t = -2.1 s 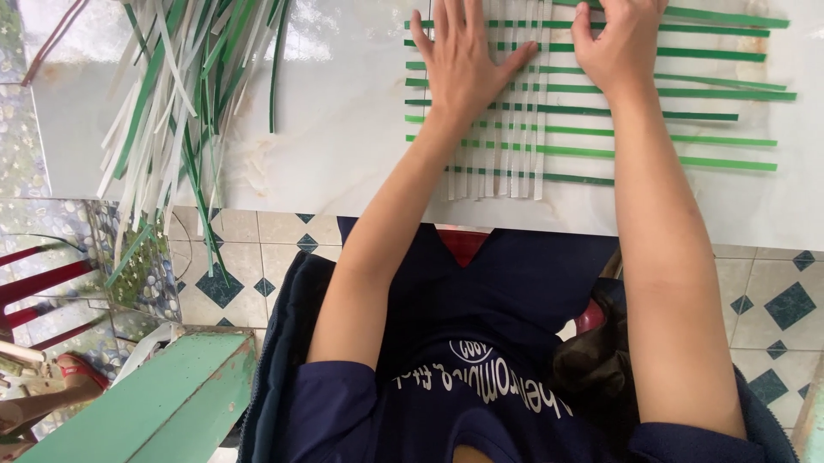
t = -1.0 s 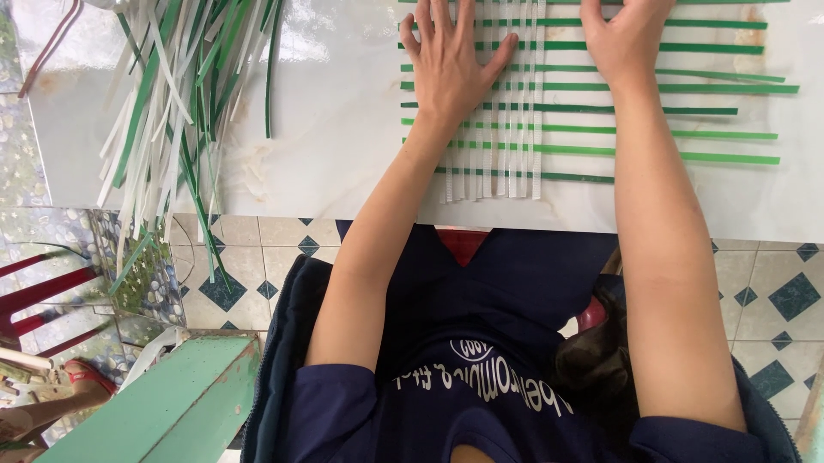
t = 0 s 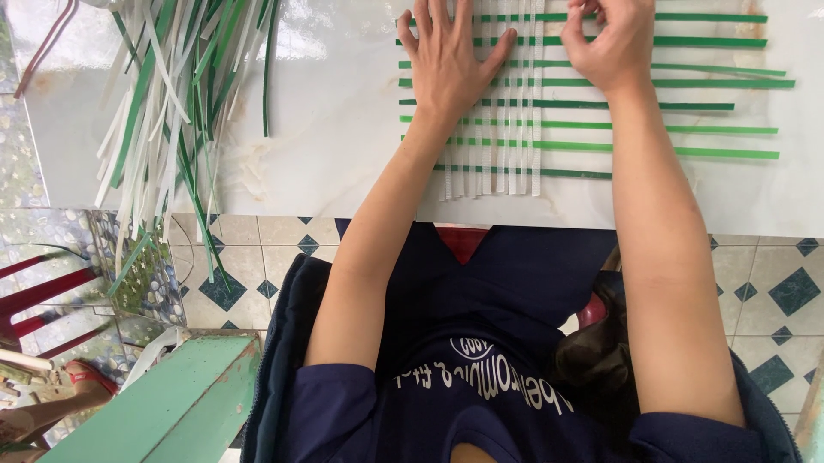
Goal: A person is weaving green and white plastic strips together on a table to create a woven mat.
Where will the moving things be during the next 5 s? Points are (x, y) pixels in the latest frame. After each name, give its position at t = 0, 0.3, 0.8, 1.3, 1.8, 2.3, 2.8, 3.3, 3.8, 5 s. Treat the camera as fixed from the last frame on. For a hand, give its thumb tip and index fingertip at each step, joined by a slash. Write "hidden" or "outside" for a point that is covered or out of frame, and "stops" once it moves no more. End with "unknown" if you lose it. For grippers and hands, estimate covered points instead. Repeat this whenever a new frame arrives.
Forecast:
left hand: (513, 29)/outside (513, 28)/outside (511, 28)/outside (512, 29)/outside (509, 30)/outside (394, 60)/(379, 26) (410, 106)/(425, 65) (421, 105)/(428, 80) (433, 101)/(432, 80) (536, 62)/(541, 86)
right hand: (575, 9)/(575, 13) (554, 33)/(549, 28) (570, 16)/(562, 18) (595, 4)/(603, 27) outside (591, 127)/(577, 118) (566, 106)/(563, 82) (561, 104)/(564, 83) (551, 107)/(544, 81) (579, 93)/(575, 94)

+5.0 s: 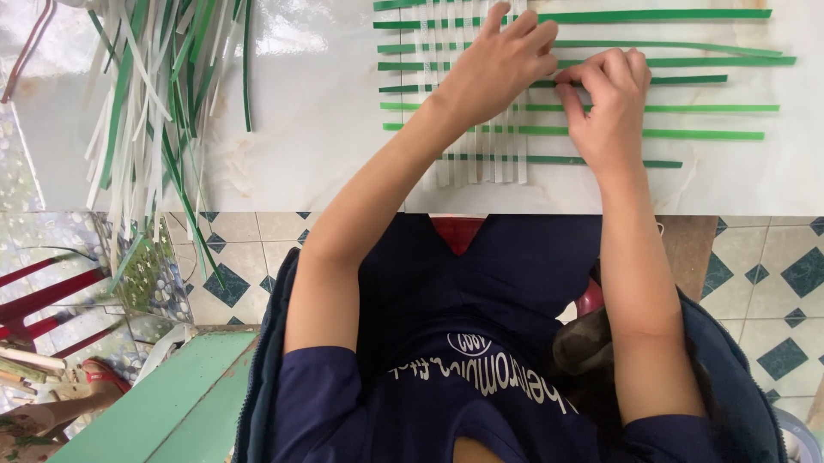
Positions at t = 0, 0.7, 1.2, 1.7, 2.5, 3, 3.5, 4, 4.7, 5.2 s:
left hand: (522, 50)/(528, 74) (549, 54)/(531, 68) (541, 45)/(534, 50) (528, 65)/(528, 72) (519, 69)/(537, 70) (515, 66)/(531, 79) (539, 58)/(541, 64) (548, 61)/(543, 64) (544, 66)/(548, 56) (509, 65)/(538, 63)
right hand: (566, 81)/(562, 82) (567, 77)/(567, 86) (563, 79)/(562, 79) (564, 78)/(562, 80) (566, 78)/(564, 80) (567, 77)/(563, 81) (567, 79)/(566, 84) (567, 81)/(574, 93) (566, 78)/(569, 89) (539, 82)/(549, 81)

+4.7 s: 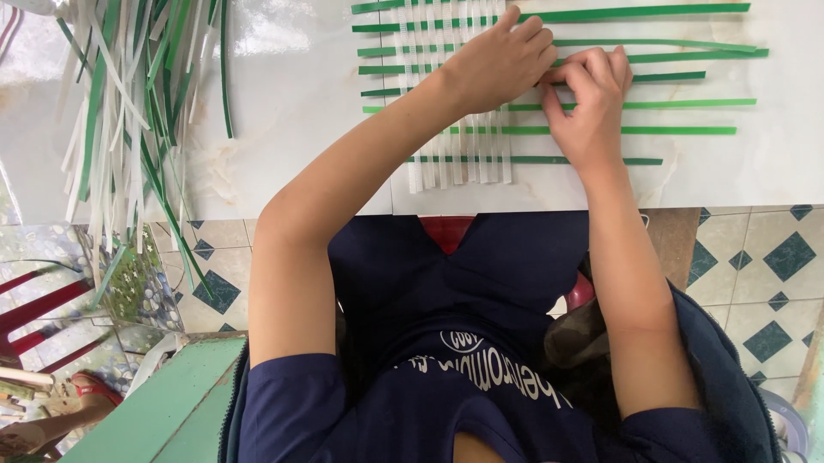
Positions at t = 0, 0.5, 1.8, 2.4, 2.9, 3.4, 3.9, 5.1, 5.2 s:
left hand: (526, 64)/(529, 55) (491, 65)/(519, 63) (507, 84)/(505, 90) (503, 89)/(504, 92) (500, 90)/(508, 89) (499, 87)/(502, 91) (506, 89)/(509, 90) (518, 76)/(513, 86) (503, 69)/(511, 86)
right hand: (547, 77)/(550, 87) (521, 81)/(531, 79) (535, 82)/(540, 84) (537, 88)/(539, 86) (530, 85)/(531, 80) (537, 82)/(544, 84) (530, 88)/(544, 81) (548, 79)/(553, 84) (551, 80)/(555, 85)

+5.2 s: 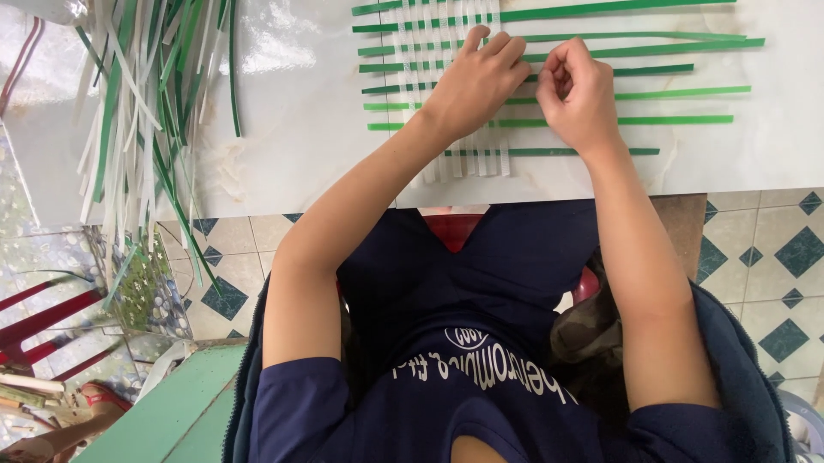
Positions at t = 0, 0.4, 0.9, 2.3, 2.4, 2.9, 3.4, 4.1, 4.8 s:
left hand: (499, 65)/(507, 81) (501, 56)/(511, 82) (521, 54)/(514, 74) (528, 72)/(515, 72) (528, 72)/(514, 70) (527, 73)/(515, 69) (525, 74)/(515, 70) (522, 65)/(528, 62) (519, 51)/(512, 71)

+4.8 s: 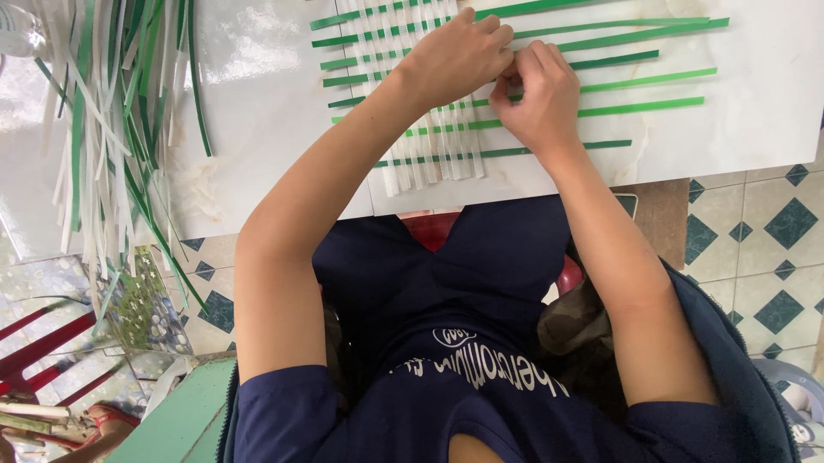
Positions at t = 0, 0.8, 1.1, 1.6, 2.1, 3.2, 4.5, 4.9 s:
left hand: (481, 50)/(475, 71) (492, 67)/(477, 68) (494, 66)/(477, 67) (479, 60)/(483, 64) (473, 62)/(474, 76) (482, 69)/(481, 66) stops

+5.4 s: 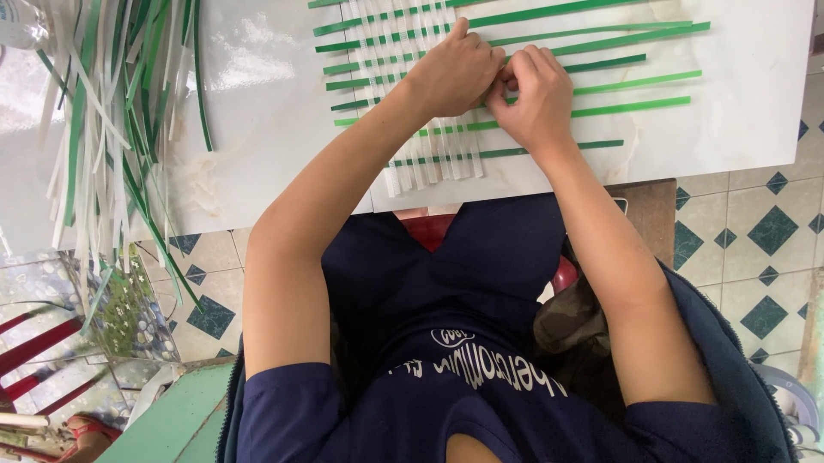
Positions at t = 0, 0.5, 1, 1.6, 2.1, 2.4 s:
left hand: (486, 74)/(475, 74) (483, 69)/(477, 72) (486, 74)/(476, 71) (478, 65)/(478, 69) (462, 60)/(474, 68) (464, 65)/(468, 73)
right hand: (506, 81)/(513, 88) (507, 79)/(513, 88) (507, 81)/(513, 88) (504, 82)/(510, 87) (503, 81)/(509, 86) (484, 83)/(495, 81)

